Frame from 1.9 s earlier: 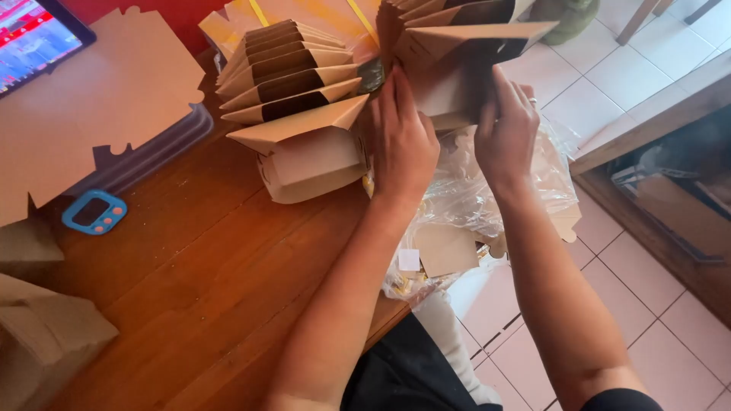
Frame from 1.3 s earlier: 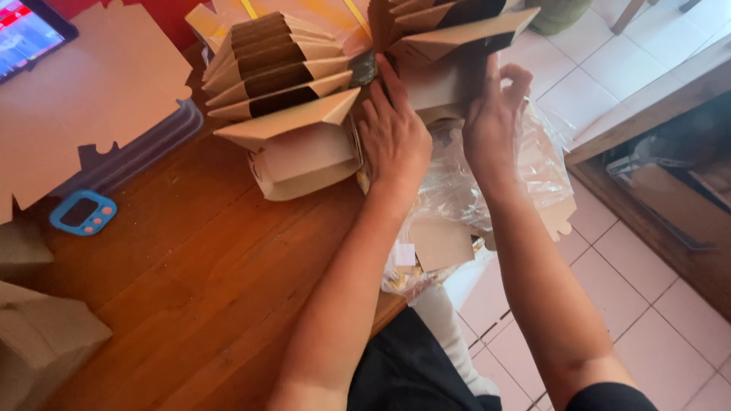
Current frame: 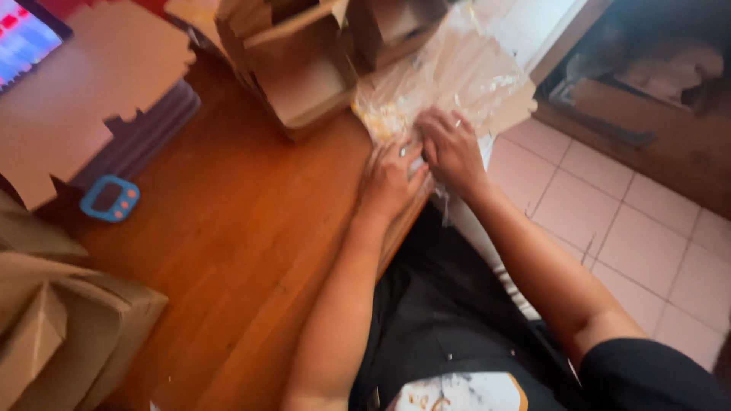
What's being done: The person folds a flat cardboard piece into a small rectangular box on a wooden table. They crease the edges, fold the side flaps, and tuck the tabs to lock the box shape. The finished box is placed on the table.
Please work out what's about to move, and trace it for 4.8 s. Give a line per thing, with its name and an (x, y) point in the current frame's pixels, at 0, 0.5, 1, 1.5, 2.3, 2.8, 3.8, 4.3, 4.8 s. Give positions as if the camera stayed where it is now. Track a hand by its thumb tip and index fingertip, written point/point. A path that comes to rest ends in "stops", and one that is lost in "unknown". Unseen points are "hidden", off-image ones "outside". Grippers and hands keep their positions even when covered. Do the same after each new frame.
flat die-cut cardboard box blank: (451, 91) (451, 91) (451, 91) (451, 91) (456, 96) (453, 94) (532, 85) (534, 98) (469, 145)
left hand: (427, 169)/(422, 145) (433, 172)/(425, 149) (441, 162)/(431, 153) (441, 162)/(437, 149) (438, 160)/(433, 145) (435, 153)/(431, 146) (446, 162)/(423, 119) (437, 166)/(437, 135) (356, 176)/(361, 157)
right hand: (425, 135)/(418, 120) (457, 163)/(447, 153) (459, 150)/(453, 150) (454, 155)/(447, 150) (453, 151)/(446, 149) (453, 149)/(449, 146) (526, 139)/(518, 134) (531, 150)/(504, 147) (486, 115)/(473, 105)

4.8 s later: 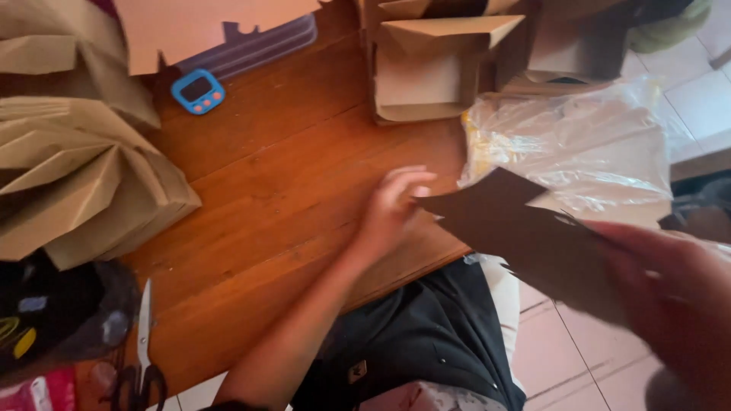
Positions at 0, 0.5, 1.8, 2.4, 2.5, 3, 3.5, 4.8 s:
flat die-cut cardboard box blank: (543, 245) (327, 252) (329, 209) (332, 230) (332, 230) (333, 233) (327, 230) (336, 242)
left hand: (415, 198)/(431, 179) (241, 238)/(228, 218) (307, 282)/(303, 258) (296, 231)/(264, 185) (295, 232)/(268, 189) (293, 225)/(270, 194) (293, 222)/(287, 211) (329, 245)/(296, 215)
right hand: (581, 237)/(574, 218) (309, 323)/(289, 317) (327, 252)/(321, 214) (334, 282)/(321, 238) (332, 283)/(321, 239) (333, 285)/(322, 242) (333, 284)/(325, 241) (326, 206)/(322, 178)

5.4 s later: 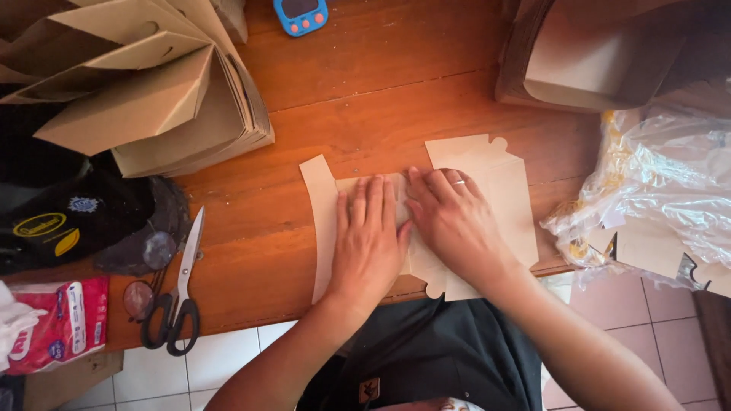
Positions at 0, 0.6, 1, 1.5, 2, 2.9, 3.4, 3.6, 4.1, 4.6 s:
left hand: (411, 225)/(391, 183) (411, 223)/(406, 178) (412, 220)/(403, 180) (412, 219)/(404, 179) (412, 222)/(395, 175) (364, 314)/(352, 254) (330, 302)/(332, 289) (321, 300)/(335, 287) (326, 283)/(325, 269) (330, 274)/(308, 234)
right hand: (410, 203)/(411, 190) (423, 259)/(431, 230) (427, 296)/(431, 268) (447, 289)/(437, 280) (425, 275)/(425, 260) (429, 270)/(444, 209) (438, 265)/(442, 209) stops

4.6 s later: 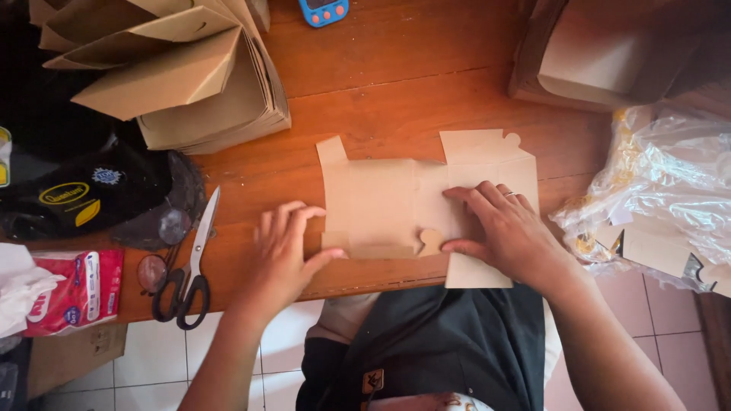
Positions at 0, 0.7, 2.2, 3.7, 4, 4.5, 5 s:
flat die-cut cardboard box blank: (428, 208) (426, 205) (434, 209) (433, 215) (431, 214) (436, 221) (433, 216)
left hand: (338, 253)/(318, 213) (355, 182)/(320, 120) (382, 195)/(362, 179) (396, 207)/(380, 171) (400, 205)/(381, 169) (475, 206)/(475, 157) (461, 209)/(459, 186)
right hand: (445, 249)/(449, 196) (441, 250)/(448, 195) (479, 181)/(488, 125) (470, 165)/(478, 159) (457, 210)/(460, 174) (517, 160)/(504, 132) (510, 167)/(507, 159)

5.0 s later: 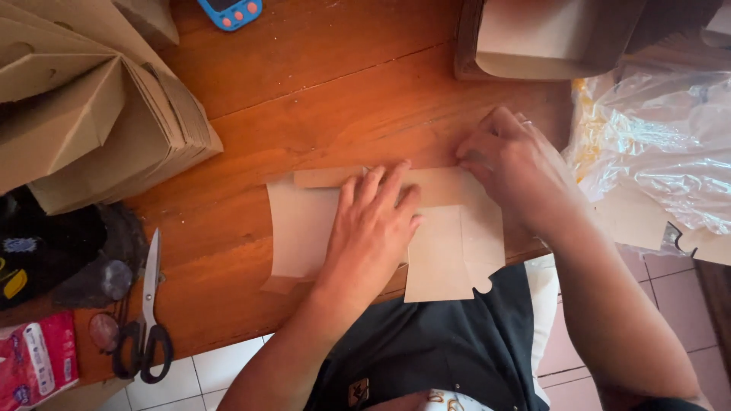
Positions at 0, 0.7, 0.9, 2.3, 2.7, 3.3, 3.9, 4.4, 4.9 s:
flat die-cut cardboard box blank: (391, 228) (381, 234) (380, 233) (358, 220) stops
left hand: (419, 218)/(411, 197) (450, 268)/(446, 221) (435, 328)/(439, 264) (398, 252)/(403, 223) (413, 269)/(417, 237) (454, 292)/(424, 245) (418, 248)/(420, 251) (452, 291)/(440, 238) (426, 276)/(435, 252)
right hand: (468, 162)/(464, 154) (458, 210)/(464, 170) (457, 213)/(461, 170) (427, 252)/(426, 220) (432, 243)/(427, 196) (434, 249)/(437, 194) (455, 260)/(452, 248) (449, 234)/(455, 204) (494, 237)/(498, 187)

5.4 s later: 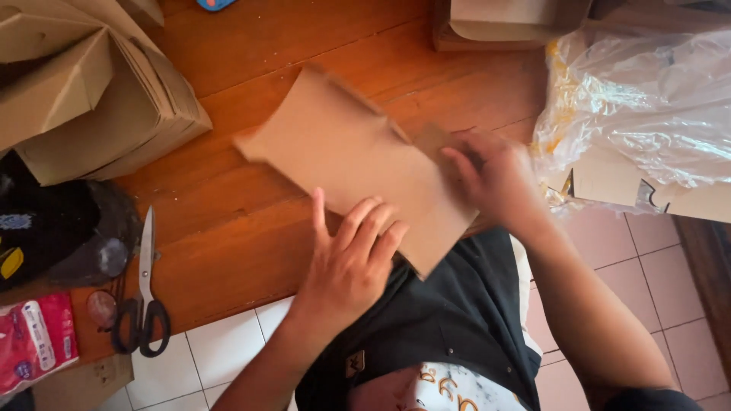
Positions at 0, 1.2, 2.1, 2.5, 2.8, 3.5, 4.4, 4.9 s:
flat die-cut cardboard box blank: (365, 171) (408, 167) (363, 117) (365, 110) (367, 113) (337, 187) (340, 194) (345, 172)
left hand: (389, 243)/(407, 229) (376, 254)/(383, 235) (370, 208)/(366, 190) (367, 179)/(345, 151) (346, 183)/(315, 155) (272, 239)/(294, 207) (310, 272)/(303, 237) (306, 242)/(305, 236)
right hand: (442, 155)/(453, 146) (469, 238)/(459, 219) (402, 196)/(411, 192) (383, 188)/(397, 138) (409, 191)/(428, 133) (427, 241)/(431, 235) (399, 279)/(387, 220) (403, 219)/(415, 193)

